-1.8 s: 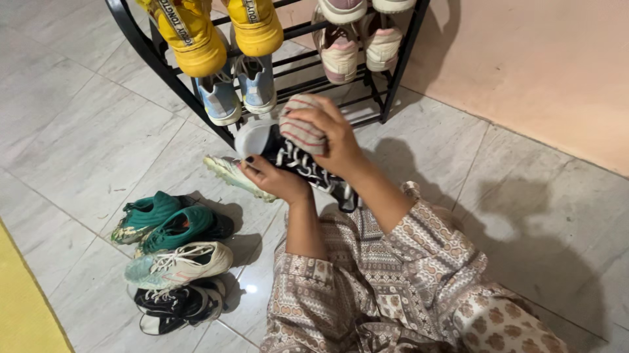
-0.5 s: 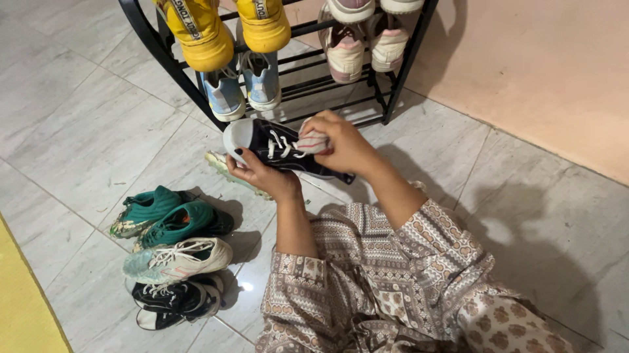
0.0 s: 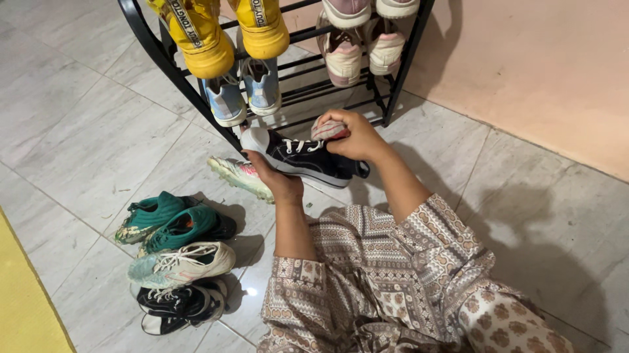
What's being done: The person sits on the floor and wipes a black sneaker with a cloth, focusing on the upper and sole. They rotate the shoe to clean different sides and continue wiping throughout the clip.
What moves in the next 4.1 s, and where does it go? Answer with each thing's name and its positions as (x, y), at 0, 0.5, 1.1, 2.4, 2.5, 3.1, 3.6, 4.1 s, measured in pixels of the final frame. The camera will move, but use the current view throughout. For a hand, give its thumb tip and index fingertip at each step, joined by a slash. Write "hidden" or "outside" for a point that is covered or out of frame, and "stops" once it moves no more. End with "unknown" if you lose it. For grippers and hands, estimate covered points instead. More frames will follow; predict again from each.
black sneaker with white laces: (301, 158) (299, 160) (307, 155) (303, 154) (296, 152) (276, 156) (303, 151) (276, 156)
red-striped cloth: (329, 128) (344, 98) (279, 149) (283, 156) (283, 160) (335, 128) (289, 154) (322, 153)
left hand: (244, 153)/(250, 130) (250, 159)/(243, 139) (275, 150)/(258, 140) (253, 161)/(253, 157) (239, 167)/(245, 160) (217, 177)/(214, 170) (251, 161)/(253, 152) (217, 179)/(227, 147)
right hand: (329, 148)/(320, 128) (332, 109)/(341, 87) (282, 168)/(270, 149) (287, 170)/(270, 150) (288, 177)/(270, 156) (339, 148)/(326, 121) (292, 168)/(278, 147) (329, 169)/(311, 151)

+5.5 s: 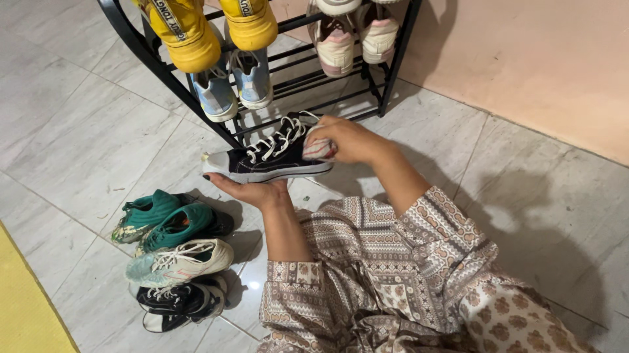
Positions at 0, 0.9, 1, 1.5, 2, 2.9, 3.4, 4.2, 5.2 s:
black sneaker with white laces: (270, 155) (291, 149) (282, 153) (282, 161) (275, 139) (280, 146) (282, 147) (263, 152) (266, 154)
red-striped cloth: (318, 146) (290, 156) (300, 158) (326, 150) (340, 119) (331, 105) (283, 146) (326, 129) (314, 166)
left hand: (211, 177)/(219, 148) (232, 165)/(236, 153) (226, 168)/(231, 149) (218, 158)/(232, 134) (233, 161)/(247, 130) (251, 145)/(258, 131) (253, 149)/(274, 131) (227, 159)/(231, 141) (227, 173)/(241, 144)
right hand: (329, 160)/(308, 145) (296, 175)/(279, 154) (307, 174)/(288, 153) (326, 160)/(316, 146) (338, 104)/(326, 98) (327, 105)/(334, 86) (286, 153)/(276, 135) (325, 138)/(318, 118) (319, 177)/(303, 164)

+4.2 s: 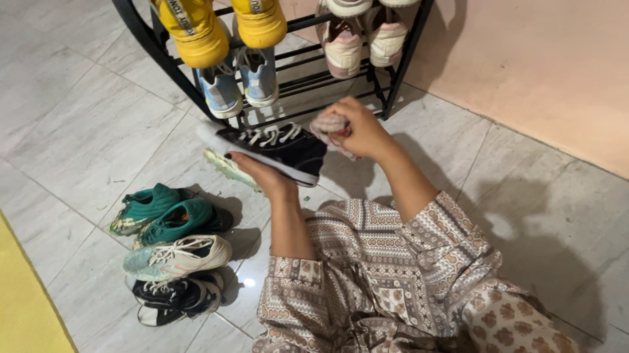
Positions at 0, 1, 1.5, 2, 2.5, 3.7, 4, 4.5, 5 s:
black sneaker with white laces: (267, 150) (270, 153) (294, 140) (300, 145) (278, 148) (282, 145) (269, 145) (317, 141) (292, 147)
red-striped cloth: (331, 129) (318, 165) (325, 112) (295, 145) (315, 164) (314, 156) (339, 141) (320, 115) (312, 150)
left hand: (232, 156)/(236, 138) (231, 170)/(246, 142) (268, 149)/(277, 128) (269, 152)/(286, 135) (245, 153)/(257, 132) (252, 153)/(258, 139) (235, 157)/(236, 154) (304, 139)/(295, 131) (266, 152)/(272, 140)
right hand: (329, 138)/(323, 119) (322, 177)/(307, 163) (317, 121)/(319, 99) (294, 158)/(289, 141) (320, 175)/(304, 163) (318, 175)/(303, 157) (337, 154)/(328, 134) (308, 126)/(309, 105) (314, 165)/(302, 146)

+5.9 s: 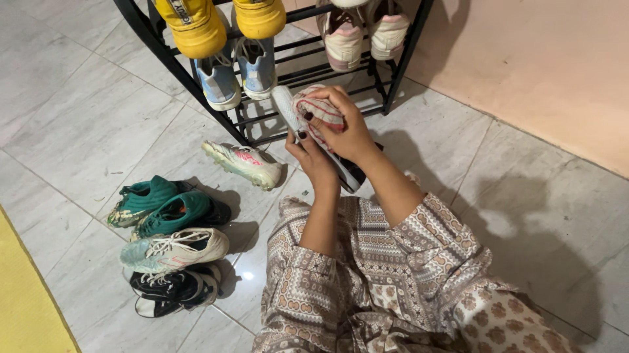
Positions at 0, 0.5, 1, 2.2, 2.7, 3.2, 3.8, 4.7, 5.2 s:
black sneaker with white laces: (317, 138) (291, 142) (289, 141) (276, 142) (311, 135) (281, 141) (306, 135) (274, 142) (295, 137)
red-striped cloth: (318, 112) (310, 144) (347, 113) (338, 143) (311, 118) (317, 150) (318, 110) (328, 156) (324, 111)
left hand: (304, 133)/(296, 126) (263, 147)/(277, 131) (250, 145)/(259, 125) (242, 147)/(249, 128) (292, 134)/(290, 126) (251, 145)/(258, 128) (280, 135)/(281, 126) (239, 147)/(248, 129) (265, 141)/(277, 121)
right hand: (312, 120)/(313, 100) (317, 161)/(302, 141) (342, 125)/(340, 103) (346, 154)/(334, 140) (307, 128)/(304, 104) (325, 161)/(311, 143) (313, 123)/(309, 99) (337, 175)/(315, 152) (315, 120)/(314, 98)

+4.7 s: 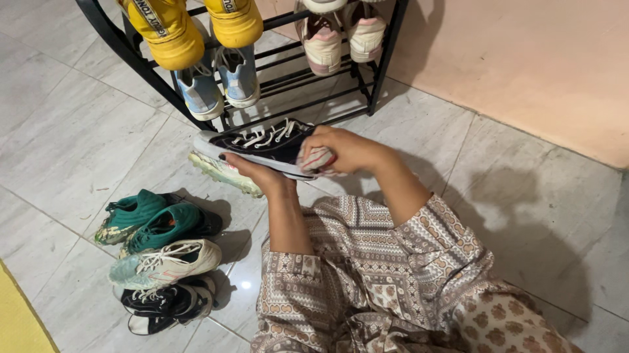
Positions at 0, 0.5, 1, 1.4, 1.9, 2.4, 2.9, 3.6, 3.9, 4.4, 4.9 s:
black sneaker with white laces: (262, 148) (283, 142) (272, 146) (263, 146) (289, 137) (268, 146) (281, 141) (338, 138) (349, 137) (320, 136) (349, 141)
red-striped cloth: (316, 159) (309, 115) (293, 151) (330, 149) (297, 120) (299, 150) (332, 118) (360, 93) (368, 92) (329, 104) (367, 94)
left hand: (227, 155)/(236, 136) (253, 148)/(265, 127) (239, 149)/(256, 127) (228, 151)/(235, 129) (270, 138)/(267, 121) (235, 151)/(253, 127) (246, 145)/(255, 128) (341, 144)/(318, 118) (342, 144)/(328, 120) (315, 130)/(295, 119) (348, 152)/(330, 122)
right hand: (327, 178)/(303, 156) (300, 124)/(298, 103) (303, 164)/(281, 143) (341, 161)/(325, 148) (288, 132)/(287, 107) (307, 164)/(290, 149) (332, 137)/(323, 109) (350, 83)/(351, 66) (360, 90)/(360, 80) (328, 117)/(324, 92) (357, 88)/(352, 85)

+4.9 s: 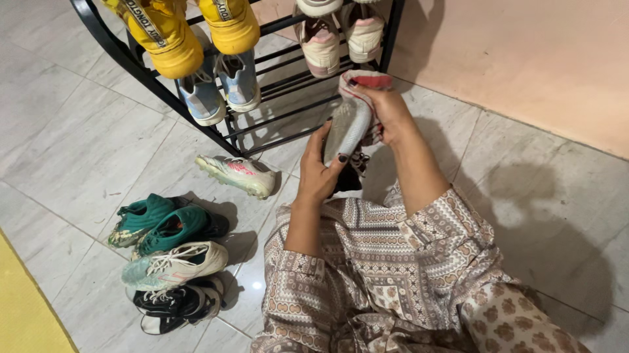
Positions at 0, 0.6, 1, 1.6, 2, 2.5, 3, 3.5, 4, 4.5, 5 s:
black sneaker with white laces: (348, 141) (305, 141) (305, 138) (287, 145) (271, 152) (281, 147) (269, 149) (265, 150) (295, 145) (262, 153) (297, 142)
red-striped cloth: (366, 93) (334, 140) (323, 109) (296, 138) (316, 156) (296, 127) (293, 153) (334, 147) (292, 132) (313, 161) (300, 123)
left hand: (347, 152)/(329, 123) (271, 138)/(286, 126) (284, 133)/(291, 132) (263, 143)/(278, 132) (236, 155)/(246, 135) (255, 147)/(268, 142) (240, 158)/(253, 136) (228, 161)/(237, 136) (271, 148)/(283, 140) (230, 163)/(236, 143) (269, 144)/(263, 133)
right hand: (355, 87)/(350, 85) (338, 139)/(333, 132) (322, 110)/(318, 88) (302, 152)/(292, 132) (327, 170)/(315, 157) (300, 141)/(287, 118) (300, 167)/(285, 150) (341, 157)/(329, 145) (297, 144)/(285, 122) (321, 174)/(309, 159) (299, 137)/(289, 114)

